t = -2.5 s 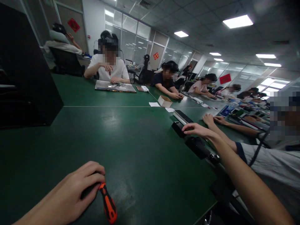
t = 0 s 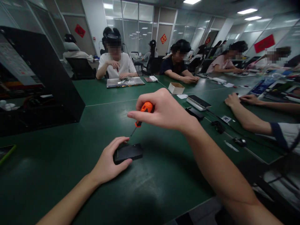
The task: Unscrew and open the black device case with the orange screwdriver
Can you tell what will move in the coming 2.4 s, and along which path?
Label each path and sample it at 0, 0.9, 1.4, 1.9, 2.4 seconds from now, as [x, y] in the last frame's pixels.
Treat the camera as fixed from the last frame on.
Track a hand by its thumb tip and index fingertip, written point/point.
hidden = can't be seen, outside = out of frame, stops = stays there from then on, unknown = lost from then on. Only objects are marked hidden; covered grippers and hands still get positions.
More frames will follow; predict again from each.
orange and black screwdriver: [140, 120] [137, 126] [137, 128] [134, 139] [131, 143]
left hand: [129, 155]/[129, 137] [133, 157]/[134, 147] [133, 158]/[135, 147] [134, 158]/[133, 148] [135, 159]/[134, 147]
right hand: [125, 115]/[139, 117] [124, 122]/[136, 125] [135, 129]/[134, 126] [128, 146]/[131, 149] [128, 146]/[131, 151]

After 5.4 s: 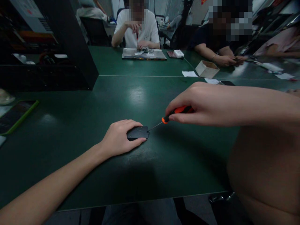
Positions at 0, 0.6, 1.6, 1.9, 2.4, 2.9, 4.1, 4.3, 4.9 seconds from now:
orange and black screwdriver: [170, 117] [169, 116] [174, 127] [168, 132] [176, 122] [173, 124] [156, 127] [159, 128] [157, 131]
black device case with green circuit board: [138, 134] [138, 134] [138, 133] [138, 132] [138, 132] [138, 131] [134, 132] [133, 130] [136, 129]
left hand: [144, 139]/[143, 128] [145, 139]/[143, 128] [144, 139]/[143, 127] [144, 138]/[144, 128] [145, 139]/[144, 127] [145, 138]/[144, 125] [136, 139]/[141, 125] [134, 138]/[138, 126] [136, 136]/[139, 122]
right hand: [171, 118]/[165, 120] [167, 120]/[165, 121] [172, 133]/[174, 129] [171, 131]/[178, 135] [167, 129]/[175, 129] [168, 129]/[173, 128] [153, 130]/[151, 129] [156, 132]/[155, 129] [154, 134]/[154, 131]

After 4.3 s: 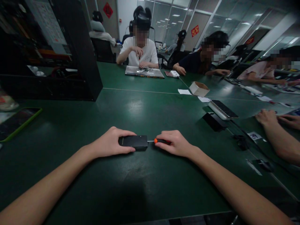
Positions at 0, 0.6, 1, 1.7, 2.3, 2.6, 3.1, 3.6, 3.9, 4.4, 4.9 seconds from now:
orange and black screwdriver: [158, 141] [156, 144] [158, 144] [154, 147] [151, 146] [151, 144] [169, 139] [155, 131] [154, 133] [151, 138] [151, 138]
black device case with green circuit board: [134, 142] [137, 141] [137, 140] [137, 140] [137, 139] [137, 139] [137, 141] [138, 141] [137, 140] [133, 142] [148, 140]
flat black case lid: hidden hidden hidden hidden hidden hidden hidden [127, 133] [123, 126] [119, 127] [121, 128]
left hand: [135, 150]/[139, 139] [137, 149]/[140, 135] [138, 149]/[140, 133] [138, 148]/[140, 134] [138, 147]/[139, 133] [138, 146]/[139, 133] [138, 145]/[140, 133] [136, 133]/[139, 133] [126, 121]/[125, 125] [120, 123]/[119, 122] [119, 124]/[120, 125]
right hand: [156, 145]/[155, 142] [154, 147]/[154, 144] [157, 147]/[159, 143] [151, 150]/[155, 146] [149, 151]/[152, 149] [150, 149]/[152, 146] [168, 142]/[172, 141] [156, 134]/[155, 132] [153, 141]/[151, 131] [132, 149]/[129, 133] [144, 149]/[144, 132]

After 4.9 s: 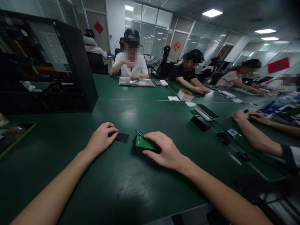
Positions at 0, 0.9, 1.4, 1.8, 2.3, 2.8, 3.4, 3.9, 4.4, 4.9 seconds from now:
orange and black screwdriver: [138, 133] [138, 133] [138, 133] [138, 133] [138, 133] [138, 133] [138, 133] [138, 133] [145, 138] [152, 142]
black device case with green circuit board: [146, 145] [221, 142] stops
flat black case lid: [120, 137] [144, 164] [161, 159] [229, 141] [224, 142] [223, 139] hidden hidden hidden hidden
black device case: [201, 123] [201, 123] [201, 123] [201, 123] [201, 123] [201, 123] [201, 123] [196, 121] [144, 136] [135, 146]
left hand: [118, 133]/[118, 134] [141, 155]/[146, 156] [140, 156]/[145, 146] [137, 147]/[142, 143] [137, 144]/[142, 144] [139, 148]/[144, 148] [139, 150]/[145, 151] [139, 148]/[144, 150] [131, 140]/[130, 127] [136, 149]/[139, 142]
right hand: [144, 154]/[142, 138] [210, 140]/[211, 134] [165, 152]/[155, 150] [227, 138]/[226, 134] [220, 142]/[218, 138] [223, 138]/[222, 138] [211, 128]/[211, 135] [194, 122]/[195, 117] [147, 144]/[141, 135] [155, 151]/[151, 141]

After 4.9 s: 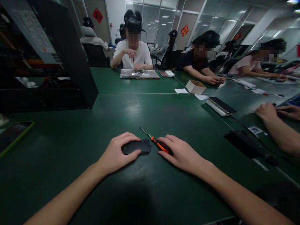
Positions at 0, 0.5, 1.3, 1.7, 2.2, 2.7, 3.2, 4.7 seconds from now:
orange and black screwdriver: [156, 142] [171, 127] [154, 121] [150, 122] [149, 122] [149, 121] [150, 126] [143, 131]
black device case: [137, 148] [138, 147] [135, 146] [134, 143] [131, 140] [133, 141] stops
left hand: [139, 150]/[141, 142] [141, 151]/[142, 140] [140, 148]/[138, 130] [140, 147]/[128, 122] [134, 142]/[124, 130] [138, 145]/[126, 131] [141, 148]/[130, 129] [139, 150]/[136, 130]
right hand: [160, 151]/[156, 139] [171, 126]/[170, 123] [146, 118]/[150, 117] [144, 121]/[147, 119] [144, 120]/[147, 117] [144, 117]/[147, 115] [147, 127]/[149, 124] [146, 132]/[141, 134]

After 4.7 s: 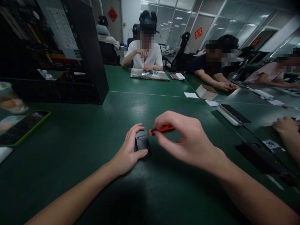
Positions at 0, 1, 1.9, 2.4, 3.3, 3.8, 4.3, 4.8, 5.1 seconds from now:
orange and black screwdriver: [158, 131] [157, 133] [154, 141] [154, 138] [168, 148] [167, 148] [166, 152] [168, 160] [171, 152]
black device case: [142, 142] [141, 143] [141, 142] [142, 143] [141, 148] [141, 147] [141, 148] [140, 148] [138, 146]
left hand: [147, 149]/[145, 129] [146, 148]/[144, 129] [146, 148]/[143, 129] [147, 148]/[143, 129] [144, 145]/[148, 143] [143, 145]/[148, 144] [143, 145]/[147, 144] [142, 143]/[144, 143] [147, 148]/[142, 142]
right hand: [160, 133]/[157, 134] [154, 135]/[154, 130] [155, 146]/[143, 131] [156, 141]/[142, 133] [173, 149]/[176, 155] [173, 149]/[172, 154] [172, 153]/[173, 157] [175, 165]/[166, 162] [174, 156]/[171, 159]

